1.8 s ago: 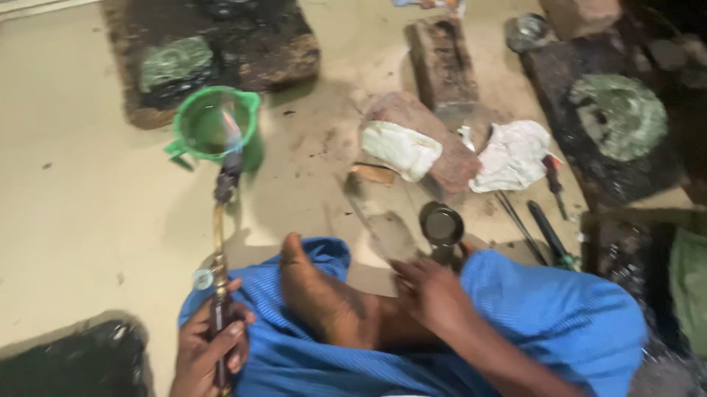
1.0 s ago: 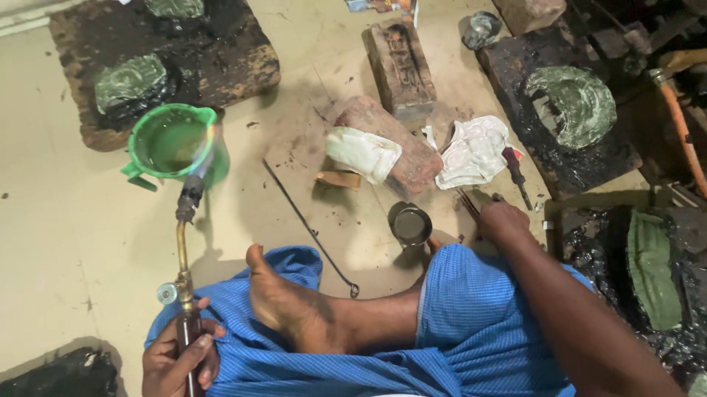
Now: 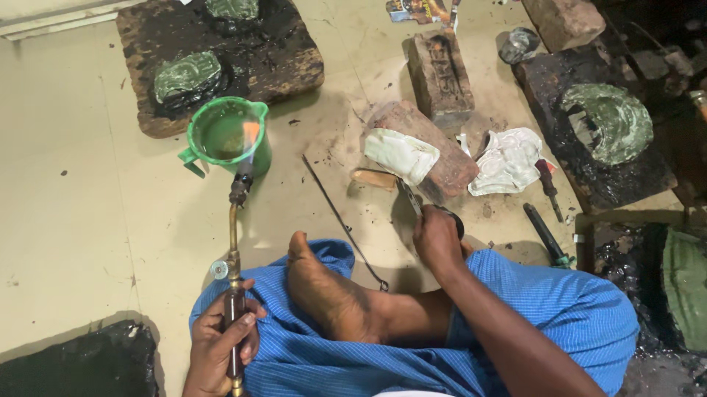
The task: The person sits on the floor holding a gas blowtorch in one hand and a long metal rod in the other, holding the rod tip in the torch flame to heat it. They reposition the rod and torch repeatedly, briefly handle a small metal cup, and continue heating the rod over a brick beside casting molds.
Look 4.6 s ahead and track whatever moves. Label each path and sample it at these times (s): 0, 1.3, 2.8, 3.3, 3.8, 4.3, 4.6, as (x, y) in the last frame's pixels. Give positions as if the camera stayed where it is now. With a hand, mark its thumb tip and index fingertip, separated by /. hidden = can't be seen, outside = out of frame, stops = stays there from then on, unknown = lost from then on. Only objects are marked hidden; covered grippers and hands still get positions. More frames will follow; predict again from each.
brass gas blowtorch: (234, 262) (230, 264) (225, 265) (248, 268) (359, 270) stops
long metal tweezers: (413, 202) (498, 199) (432, 171) (507, 219) (469, 238) (464, 231) (464, 231)
oblong white plaster mold piece: (401, 154) (449, 156) (449, 137) stops
left hand: (250, 315)/(251, 284) (245, 316)/(246, 285) (242, 317)/(243, 286) (267, 324)/(266, 287) (355, 328)/(352, 291) stops
right hand: (417, 212)/(419, 210) (493, 207)/(493, 206) (427, 185)/(424, 187) (518, 240)/(513, 225) (471, 249)/(471, 244) (462, 245)/(462, 236) (465, 245)/(462, 238)

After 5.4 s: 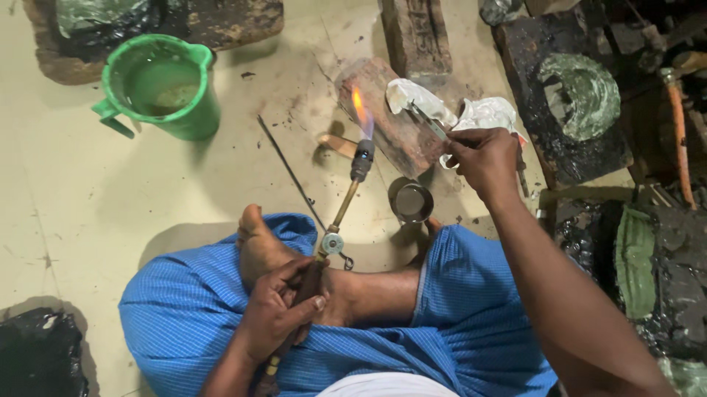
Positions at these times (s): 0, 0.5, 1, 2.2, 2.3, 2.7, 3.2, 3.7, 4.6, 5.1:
long metal tweezers: (433, 127) (429, 123) (421, 128) stops
right hand: (450, 140)/(449, 135) (440, 136)/(442, 132) (430, 143)/(431, 138) (425, 149)/(427, 142) (424, 149)/(426, 142) (428, 149)/(429, 140) (428, 148)/(429, 140) (425, 150)/(429, 148) (429, 149)/(427, 141) (428, 148)/(427, 141)

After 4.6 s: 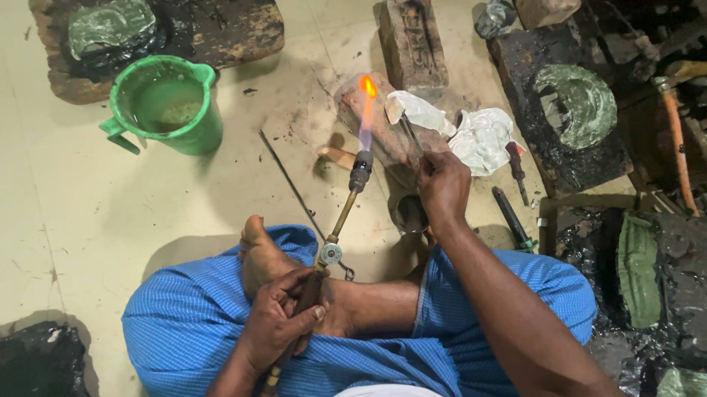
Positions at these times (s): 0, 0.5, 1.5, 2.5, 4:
brass gas blowtorch: (329, 248) (328, 249) (327, 250) (343, 246) (344, 234)
long metal tweezers: (415, 141) (416, 141) (415, 141) (418, 212) (434, 140)
left hand: (320, 310)/(321, 272) (320, 310)/(321, 273) (320, 311)/(322, 273) (332, 304)/(328, 270) (343, 281)/(343, 249)
right hand: (426, 161)/(424, 153) (425, 160)/(424, 153) (424, 162)/(424, 151) (424, 227)/(429, 214) (451, 152)/(448, 141)

